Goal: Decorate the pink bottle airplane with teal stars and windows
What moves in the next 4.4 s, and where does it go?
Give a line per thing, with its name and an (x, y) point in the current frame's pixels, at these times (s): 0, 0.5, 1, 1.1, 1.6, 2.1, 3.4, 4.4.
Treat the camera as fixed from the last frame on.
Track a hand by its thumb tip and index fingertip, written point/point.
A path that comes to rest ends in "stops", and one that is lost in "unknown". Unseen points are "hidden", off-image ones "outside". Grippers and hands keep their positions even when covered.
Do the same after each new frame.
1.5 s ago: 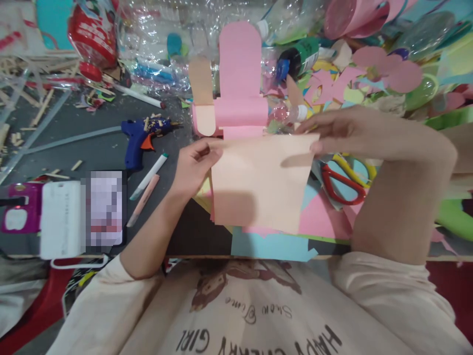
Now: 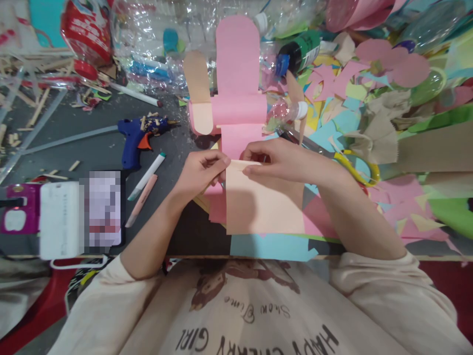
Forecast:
peach paper sheet: (265, 198) (265, 199) (267, 199) (266, 199) (267, 199) (266, 200) (284, 180) (270, 111)
left hand: (236, 160)/(227, 173) (239, 163)/(228, 170) (243, 166)/(230, 171) (242, 166)/(229, 171) (243, 167)/(230, 171) (243, 166)/(232, 172) (243, 179)/(234, 189) (234, 153)/(231, 171)
right hand: (245, 171)/(249, 172) (241, 171)/(249, 175) (237, 167)/(248, 174) (238, 167)/(248, 174) (238, 168)/(248, 174) (238, 166)/(239, 171) unknown

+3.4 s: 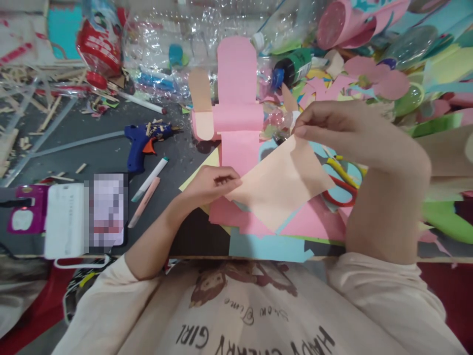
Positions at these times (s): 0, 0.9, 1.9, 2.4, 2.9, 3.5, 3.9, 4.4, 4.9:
peach paper sheet: (281, 183) (266, 119) (260, 123) (224, 86) (226, 79) (234, 83) (235, 84) (237, 83) (238, 82)
red and yellow scissors: (333, 172) (333, 172) (331, 174) (318, 188) (299, 209) (282, 206) (278, 206) (275, 206) (274, 207)
left hand: (242, 181)/(234, 191) (234, 158)/(231, 174) (213, 149)/(222, 141) (199, 144)/(205, 132) (200, 143)/(201, 128) (205, 144)/(208, 133) (206, 145)/(209, 130) (208, 146)/(212, 133) (210, 148)/(211, 133)

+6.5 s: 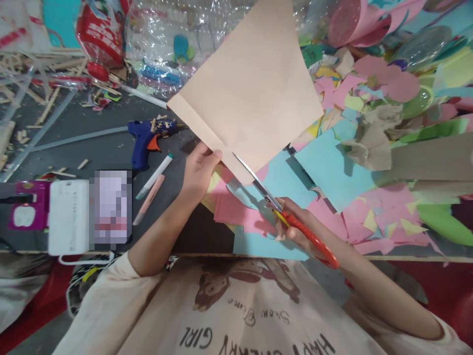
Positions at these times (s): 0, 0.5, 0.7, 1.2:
peach paper sheet: (250, 92) (274, 100) (273, 104) (270, 106)
left hand: (223, 151)/(224, 146) (234, 159)/(228, 144) stops

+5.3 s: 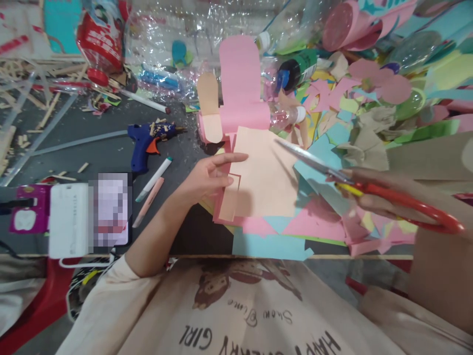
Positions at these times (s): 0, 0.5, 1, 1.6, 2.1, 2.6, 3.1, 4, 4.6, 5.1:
peach paper sheet: (265, 174) (262, 190) (283, 201) (320, 167) (336, 171) stops
red and yellow scissors: (344, 178) (335, 161) (369, 160) (369, 160) (369, 160) (369, 160) hidden hidden hidden hidden
small peach paper strip: (230, 197) (214, 209) (230, 205) (242, 169) (266, 134) (284, 88) (283, 117) (275, 125) stops
pink bottle airplane: (243, 114) (243, 114) (243, 114) (243, 114) (243, 114) (243, 117) (250, 139) stops
blue hot glue gun: (147, 138) (147, 138) (147, 138) (147, 138) (147, 138) (147, 138) (147, 138) (151, 135) (129, 109) (219, 131)
left hand: (239, 183)/(247, 160) (231, 191)/(239, 177) (238, 190)/(250, 174) (236, 173)/(243, 167) (238, 183)/(251, 163) (219, 159)/(207, 128) (222, 155)/(213, 138) (159, 140)/(134, 147) (163, 142)/(130, 129) (217, 159)/(200, 137)
right hand: (347, 194)/(333, 184) (342, 168)/(338, 154) (299, 185)/(301, 192) (329, 160)/(323, 152) (283, 135)/(274, 138) (279, 134)/(274, 112) (277, 159)/(274, 137) (265, 158)/(261, 131) stops

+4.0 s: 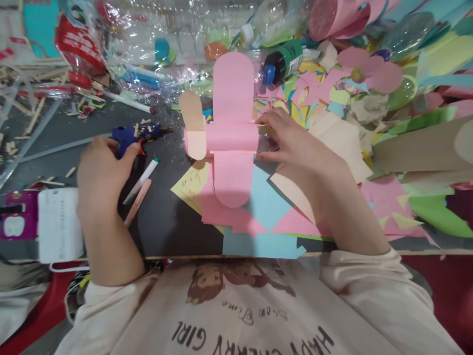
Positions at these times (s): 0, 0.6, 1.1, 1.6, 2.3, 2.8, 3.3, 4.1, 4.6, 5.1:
blue hot glue gun: (135, 137) (105, 112) (200, 130) (202, 133) (180, 135) (161, 135) (192, 132) (165, 137) (164, 137) (188, 131)
left hand: (144, 142)/(119, 150) (147, 144)/(112, 132) (203, 159)/(183, 138) (202, 159)/(185, 135) (178, 162)/(166, 140) (165, 162)/(155, 141) (192, 158)/(178, 137) (168, 166)/(154, 145) (167, 165)/(153, 146) (184, 160)/(178, 139)

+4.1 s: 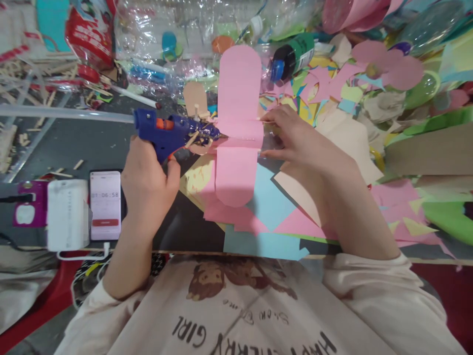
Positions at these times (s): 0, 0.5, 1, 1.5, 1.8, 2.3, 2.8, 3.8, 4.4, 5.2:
small peach paper strip: (265, 119) (265, 120) (265, 119) (266, 119) (266, 119) (266, 119) (266, 120) (233, 132) (229, 144) (237, 142)
blue hot glue gun: (169, 131) (168, 131) (193, 126) (169, 130) (160, 132) (108, 119) (144, 128) (140, 131) stops
left hand: (172, 161)/(158, 139) (171, 160)/(157, 140) (188, 156)/(183, 134) (171, 161)/(155, 135) (164, 162)/(153, 142) (133, 157)/(103, 129) (156, 140)/(137, 117) (206, 155)/(216, 152) (207, 158)/(217, 147) (211, 158)/(223, 148)
right hand: (258, 155)/(256, 130) (259, 155)/(257, 130) (258, 156)/(256, 131) (259, 155)/(256, 130) (260, 155)/(256, 131) (258, 155)/(255, 130) (257, 154)/(254, 130) (253, 131)/(244, 132) (244, 141)/(231, 145) (251, 137)/(249, 140)

